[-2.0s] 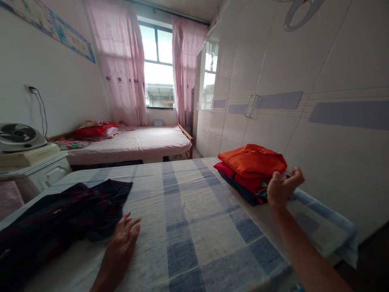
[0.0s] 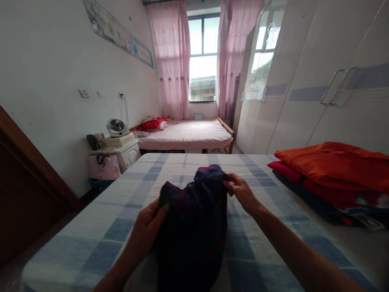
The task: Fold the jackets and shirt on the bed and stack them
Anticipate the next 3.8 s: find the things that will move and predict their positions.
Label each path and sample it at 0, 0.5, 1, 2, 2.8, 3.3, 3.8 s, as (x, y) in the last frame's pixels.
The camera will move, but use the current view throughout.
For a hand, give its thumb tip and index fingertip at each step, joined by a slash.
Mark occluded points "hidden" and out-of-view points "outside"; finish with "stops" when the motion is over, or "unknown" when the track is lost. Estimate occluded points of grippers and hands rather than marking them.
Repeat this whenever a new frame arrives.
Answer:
navy shirt with red and green pattern: (193, 227) (197, 202) (200, 185) (206, 211) (204, 217) (204, 217) (209, 210)

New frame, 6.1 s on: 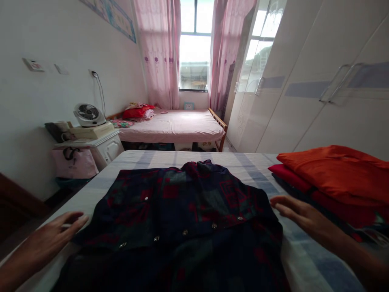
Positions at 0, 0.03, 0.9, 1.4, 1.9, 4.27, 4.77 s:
navy shirt with red and green pattern: (179, 227) (179, 227) (186, 225) (184, 225) (185, 224) (203, 143) (199, 200)
right hand: (276, 208)/(271, 205) (271, 200)/(266, 197) (239, 173)/(236, 175) (237, 177)/(236, 179) (237, 177)/(236, 179) unknown

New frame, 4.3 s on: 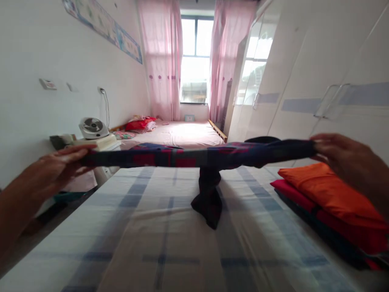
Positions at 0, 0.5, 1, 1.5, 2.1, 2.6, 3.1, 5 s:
navy shirt with red and green pattern: (204, 158) (200, 220) (212, 242) (212, 244) (199, 245) (200, 242) (192, 237) (205, 243)
left hand: (91, 151)/(94, 147) (102, 243)/(102, 227) (105, 261)/(110, 245) (95, 282)/(102, 261) (119, 249)/(125, 236) (146, 198)/(152, 192) (132, 182)/(133, 181) (100, 250)/(108, 245)

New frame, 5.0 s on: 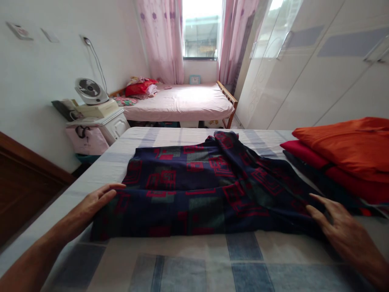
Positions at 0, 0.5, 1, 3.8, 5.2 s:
navy shirt with red and green pattern: (207, 191) (210, 194) (209, 191) (212, 191) (214, 201)
left hand: (116, 191)/(123, 188) (116, 209)/(120, 201) (138, 196)/(142, 179) (160, 194)/(155, 191) (141, 196)/(132, 169)
right hand: (309, 207)/(309, 198) (307, 211)/(303, 211) unknown

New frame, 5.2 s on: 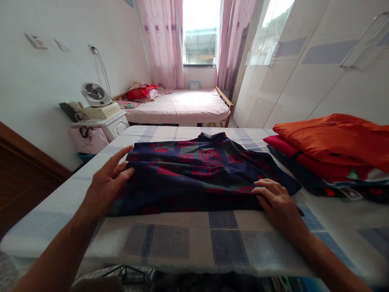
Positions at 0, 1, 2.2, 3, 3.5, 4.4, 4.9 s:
navy shirt with red and green pattern: (198, 178) (192, 176) (194, 178) (192, 179) (188, 180) (187, 177) (189, 183)
left hand: (137, 169)/(131, 151) (218, 168)/(218, 171) (156, 194)/(159, 179) (151, 153)/(154, 150) (160, 144)/(160, 141) (128, 160)/(131, 158) (122, 180)/(130, 180)
right hand: (257, 195)/(253, 193) (251, 200)/(245, 200) (235, 192)/(230, 179) (242, 146)/(239, 142) (218, 137)/(220, 137) (240, 145)/(241, 141) (248, 169)/(242, 168)

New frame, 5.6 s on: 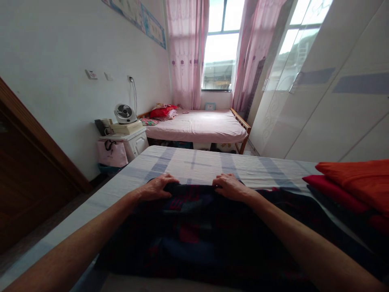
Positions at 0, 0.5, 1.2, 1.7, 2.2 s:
left hand: (170, 196)/(179, 186) (170, 187)/(171, 185) (169, 190)/(170, 181) (177, 211)/(178, 193) (177, 211)/(178, 194)
right hand: (218, 190)/(214, 189) (223, 185)/(220, 185) (228, 173)/(229, 179) (267, 166)/(261, 164) (271, 234)/(249, 220)

